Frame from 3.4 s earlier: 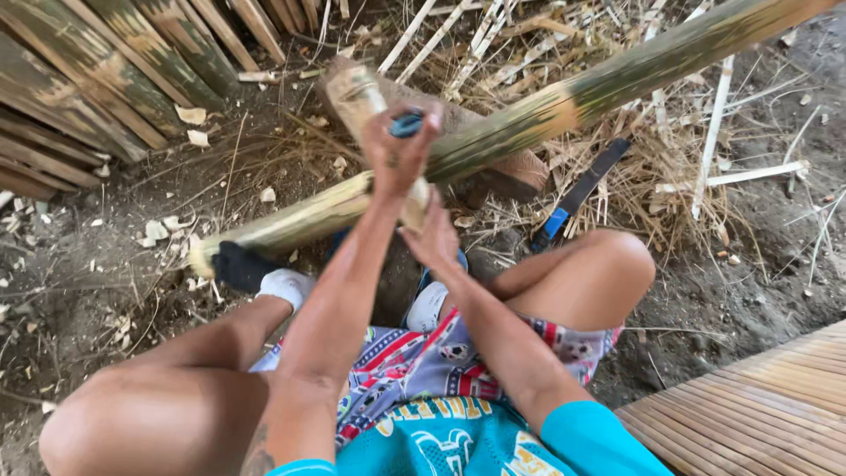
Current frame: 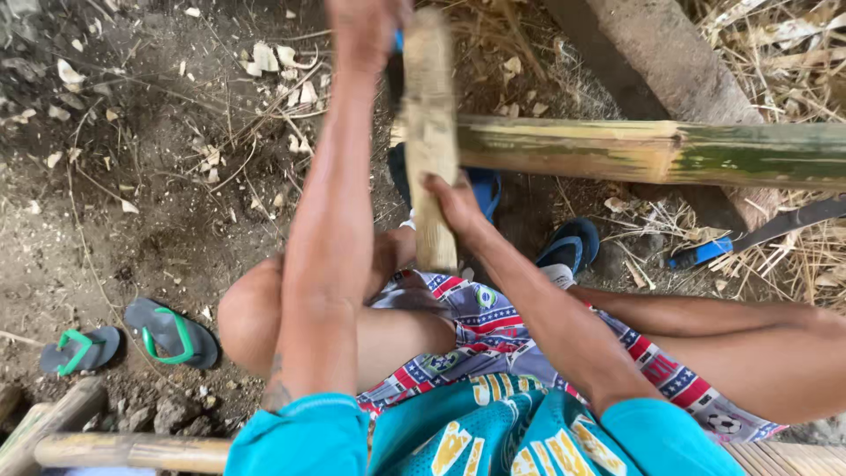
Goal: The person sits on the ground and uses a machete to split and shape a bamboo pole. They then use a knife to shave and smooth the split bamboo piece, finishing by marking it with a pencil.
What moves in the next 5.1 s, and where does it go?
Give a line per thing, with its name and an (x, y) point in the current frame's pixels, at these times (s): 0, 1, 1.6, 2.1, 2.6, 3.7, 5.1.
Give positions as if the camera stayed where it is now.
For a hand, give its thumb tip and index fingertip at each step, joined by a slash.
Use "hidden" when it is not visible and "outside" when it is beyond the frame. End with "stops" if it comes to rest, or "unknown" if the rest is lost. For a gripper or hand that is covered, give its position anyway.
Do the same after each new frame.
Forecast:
long green bamboo pole: (740, 153) (740, 153) (740, 153) (740, 153) (787, 184) (586, 170) (750, 249)
blue-handled machete: hidden outside outside outside outside (813, 257) outside
short pale bamboo club: (431, 139) outside outside outside outside (833, 291) outside
right hand: (436, 176)/(437, 173) outside/(817, 228) outside outside outside/(836, 284) (823, 296)/(783, 267) outside

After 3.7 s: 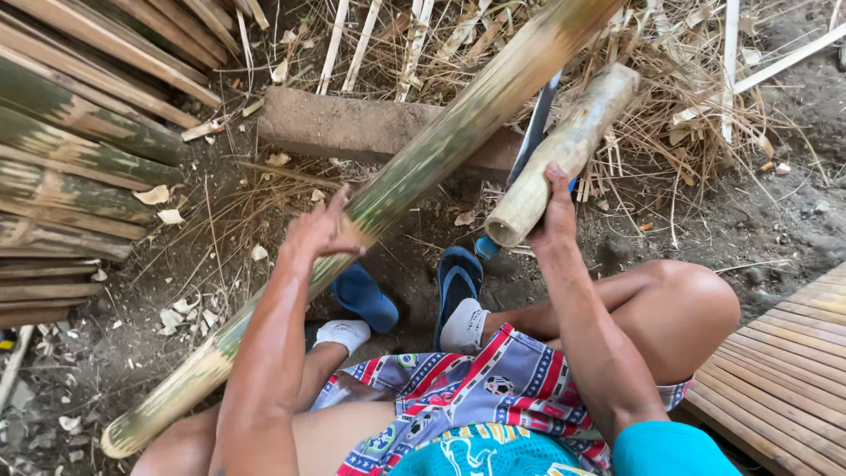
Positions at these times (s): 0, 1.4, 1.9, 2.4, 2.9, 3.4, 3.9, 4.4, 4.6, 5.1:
long green bamboo pole: (360, 222) (319, 244) stops
blue-handled machete: (529, 145) (524, 155) (471, 175) (568, 138) (555, 137) (559, 136) (491, 134) (527, 40) (429, 41) (395, 26)
short pale bamboo club: (564, 152) (574, 144) (570, 159) (568, 171) (577, 176) (572, 174) (625, 143) (531, 110) (607, 77) (483, 149)
left hand: (373, 252)/(352, 175) (495, 239)/(505, 215) (506, 169)/(488, 158) (619, 242)/(618, 227) (608, 236)/(595, 221) (599, 242)/(601, 222) (536, 131)/(531, 137) (572, 23)/(558, 25) outside/(440, 8) outside/(436, 8)
right hand: (553, 165)/(533, 163) (595, 160)/(560, 138) (559, 217)/(566, 187) (561, 236)/(573, 212) (553, 240)/(565, 227) (549, 243)/(559, 228) (603, 206)/(643, 171) (544, 164)/(571, 91) (600, 118)/(654, 68) (482, 180)/(502, 127)

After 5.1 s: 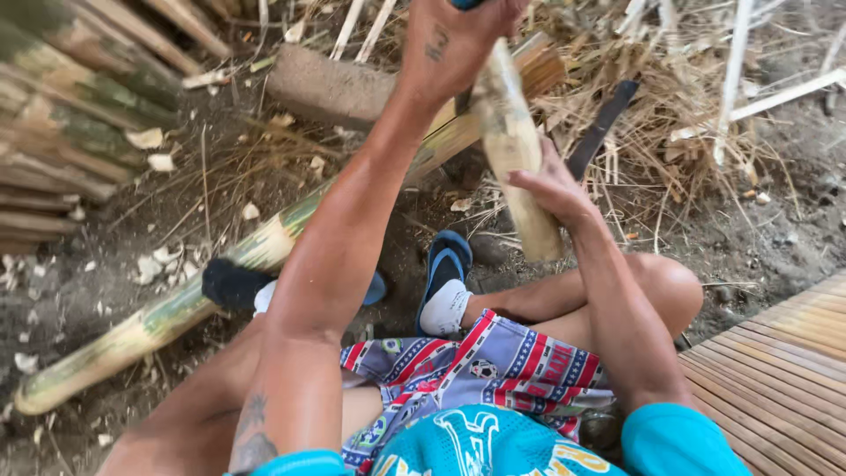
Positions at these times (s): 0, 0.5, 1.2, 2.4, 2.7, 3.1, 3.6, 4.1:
blue-handled machete: (465, 5) (357, 72) (249, 164) (180, 176) (123, 198) (335, 108) (589, 123) (576, 119)
short pale bamboo club: (513, 145) (429, 184) (463, 135) (304, 209) (352, 194) (496, 169) (572, 161) (576, 168)
left hand: outside (383, 75)/(376, 84) (144, 152)/(185, 146) (101, 131)/(126, 145) (90, 132)/(106, 145) (386, 105)/(362, 85) (646, 241)/(666, 215) (623, 214)/(643, 186)
right hand: (509, 175)/(532, 127) (423, 208)/(434, 160) (461, 197)/(484, 162) (327, 232)/(346, 199) (364, 246)/(380, 210) (488, 234)/(513, 191) (562, 227)/(586, 202) (572, 217)/(600, 190)

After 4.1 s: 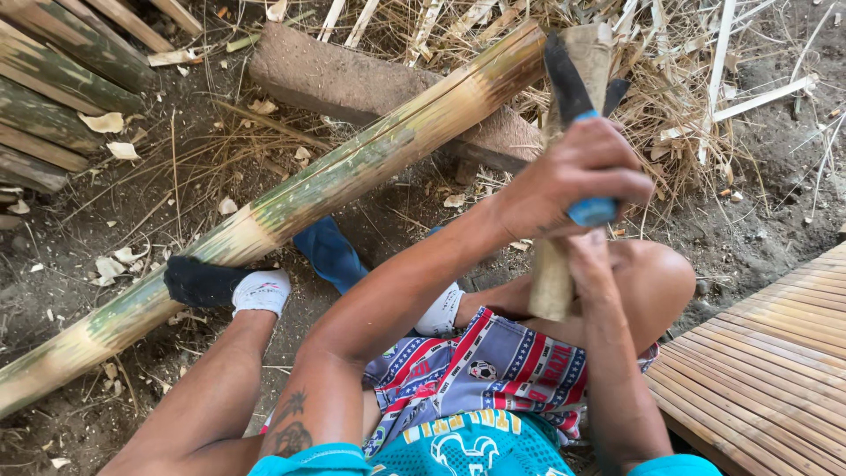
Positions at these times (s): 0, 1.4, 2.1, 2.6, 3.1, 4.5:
blue-handled machete: (582, 116) (488, 83) (328, 129) (224, 133) (82, 164) (536, 102)
short pale bamboo club: (566, 165) (581, 101) (466, 125) (319, 219) (520, 87) (556, 160)
left hand: (622, 214)/(646, 187) (529, 84)/(548, 68) (376, 135)/(385, 115) (259, 110)/(259, 127) outside (590, 224)/(608, 203)
right hand: (560, 214)/(587, 188) (577, 145)/(598, 106) (473, 175)/(487, 135) (319, 240)/(331, 198) (516, 102)/(542, 86) (533, 222)/(562, 188)

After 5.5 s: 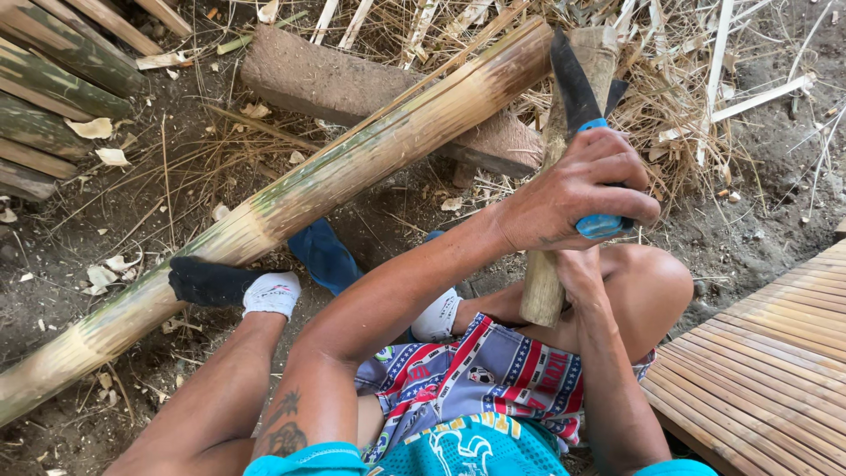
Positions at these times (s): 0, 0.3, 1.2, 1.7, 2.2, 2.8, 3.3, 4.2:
blue-handled machete: (588, 119) (523, 108) outside (353, 91) (218, 125) (136, 157) (126, 171) (109, 194)
short pale bamboo club: (562, 165) (658, 133) (739, 49) (552, 88) (361, 189) (307, 186) (429, 110) (274, 193)
left hand: (628, 238)/(652, 212) (566, 96)/(584, 85) outside/(411, 0) (370, 49)/(372, 68) (295, 59)/(294, 77) (119, 71)/(153, 96) unknown
right hand: (544, 229)/(556, 208) (626, 190)/(672, 159) (714, 43)/(751, 19) (541, 133)/(573, 89) (373, 228)/(382, 178) (326, 209)/(342, 171) (415, 137)/(446, 109) (306, 240)/(315, 186)

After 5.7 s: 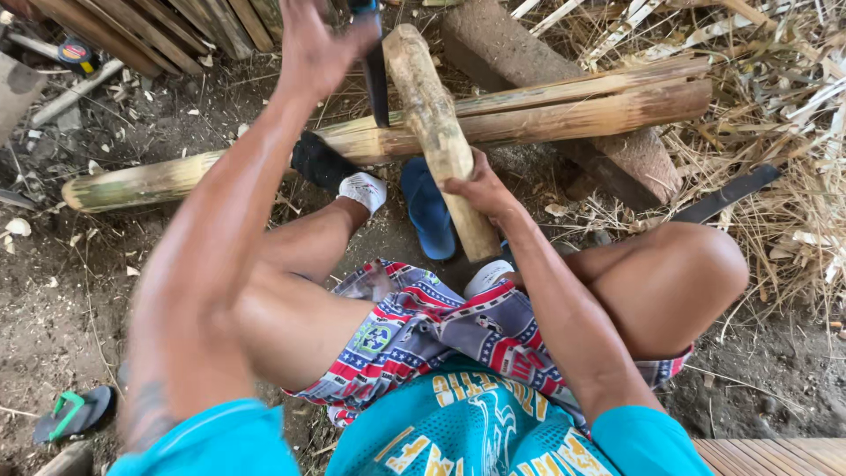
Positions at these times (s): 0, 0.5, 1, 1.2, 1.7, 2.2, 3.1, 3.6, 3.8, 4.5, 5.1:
blue-handled machete: (370, 33) hidden hidden hidden (820, 199) (825, 193) outside (781, 98) (765, 76) (558, 47) hidden
short pale bamboo club: (442, 139) (462, 118) (565, 154) (657, 179) (708, 216) (703, 219) (709, 173) (740, 165) (637, 150) (476, 140) (767, 144)
right hand: (442, 182)/(470, 147) (445, 163)/(474, 140) (539, 210)/(577, 178) (613, 231)/(649, 209) (668, 263)/(699, 249) (672, 262)/(694, 246) (683, 215)/(716, 179) (692, 188)/(762, 156) (618, 200)/(659, 161) (467, 177)/(497, 145) (585, 157)/(618, 138)

